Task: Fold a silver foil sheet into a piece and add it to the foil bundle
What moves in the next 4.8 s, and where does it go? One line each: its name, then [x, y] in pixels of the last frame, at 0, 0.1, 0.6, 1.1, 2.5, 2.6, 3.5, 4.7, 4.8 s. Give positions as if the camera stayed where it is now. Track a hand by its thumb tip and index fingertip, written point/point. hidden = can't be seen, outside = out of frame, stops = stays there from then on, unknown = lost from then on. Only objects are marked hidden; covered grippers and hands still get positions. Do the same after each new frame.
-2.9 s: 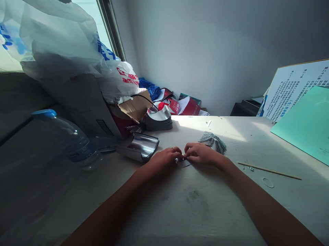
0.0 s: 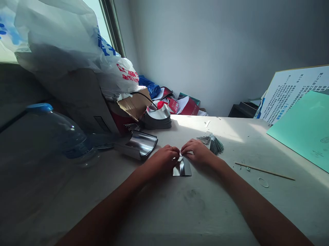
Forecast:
small silver foil sheet: [182, 167] [183, 166] [180, 164] [177, 160] [177, 157] [177, 157] [176, 157] stops
left hand: [177, 161]/[181, 162] [178, 166]/[182, 163] [176, 169]/[177, 161] [173, 160]/[174, 161] [172, 155]/[171, 158] [173, 155]/[171, 158] [170, 154]/[173, 156] [166, 163]/[175, 164] [165, 164]/[176, 164]
right hand: [184, 154]/[180, 157] [184, 156]/[180, 157] [182, 165]/[180, 164] [182, 166]/[179, 167] [184, 163]/[183, 165] [184, 162]/[183, 165] [184, 162]/[180, 164] [183, 159]/[185, 161] [183, 159]/[185, 161]

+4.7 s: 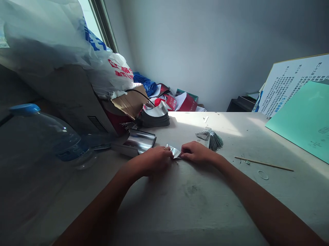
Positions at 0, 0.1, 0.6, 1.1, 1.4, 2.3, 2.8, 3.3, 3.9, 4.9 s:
left hand: [165, 162]/[175, 162] [164, 163]/[175, 162] [166, 168]/[176, 162] [167, 166]/[177, 161] [167, 164]/[177, 160] [167, 164]/[175, 161] [167, 163]/[175, 161] [169, 167]/[179, 158] [167, 164]/[179, 158] [166, 164]/[179, 158]

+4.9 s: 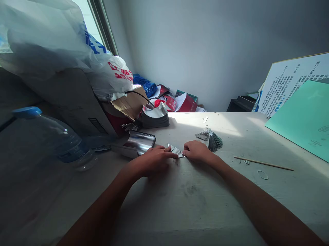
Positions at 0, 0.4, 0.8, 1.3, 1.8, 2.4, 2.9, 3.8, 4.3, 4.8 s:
small silver foil sheet: [176, 151] [176, 152] [176, 152] [175, 151] [175, 151] [178, 152] [179, 153] [185, 163] [184, 164] [184, 165]
left hand: [165, 165]/[179, 159] [170, 164]/[178, 162] [170, 164]/[179, 161] [169, 165]/[178, 161] [169, 164]/[178, 162] [169, 162]/[179, 161] [174, 161]/[175, 161] [180, 165]/[182, 159] stops
right hand: [183, 153]/[186, 154] [184, 153]/[185, 154] [184, 152]/[186, 154] [182, 155]/[186, 154] [180, 156]/[186, 153] [188, 156]/[194, 154] [188, 158]/[192, 157] [184, 148]/[183, 148] [187, 149]/[187, 148] [185, 150]/[186, 149]

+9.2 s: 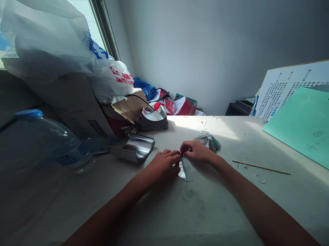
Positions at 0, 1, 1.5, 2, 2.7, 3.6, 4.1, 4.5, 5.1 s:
small silver foil sheet: [185, 170] [182, 165] [180, 163] [178, 162] [177, 160] [176, 159] stops
left hand: [178, 167]/[181, 165] [176, 161]/[177, 160] [174, 160]/[175, 159] [174, 159]/[173, 158] [171, 158]/[173, 155] [176, 164]/[171, 158] [177, 164]/[173, 157] [176, 164]/[173, 157] [174, 163]/[172, 156]
right hand: [187, 153]/[181, 154] [185, 158]/[181, 155] [185, 172]/[177, 161] [184, 162]/[177, 163] [184, 159]/[179, 159] [184, 166]/[181, 168] [181, 165]/[180, 164] [183, 164]/[181, 164] [182, 162]/[180, 162]

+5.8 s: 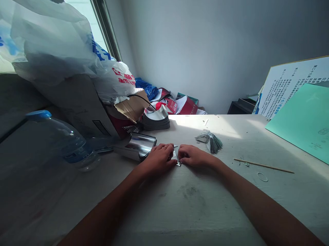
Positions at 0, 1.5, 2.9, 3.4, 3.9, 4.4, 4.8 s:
right hand: [182, 161]/[181, 162] [180, 161]/[182, 153] [182, 160]/[184, 157] [180, 163]/[184, 158] [178, 164]/[183, 157] [179, 169]/[183, 158] [180, 154]/[181, 151]

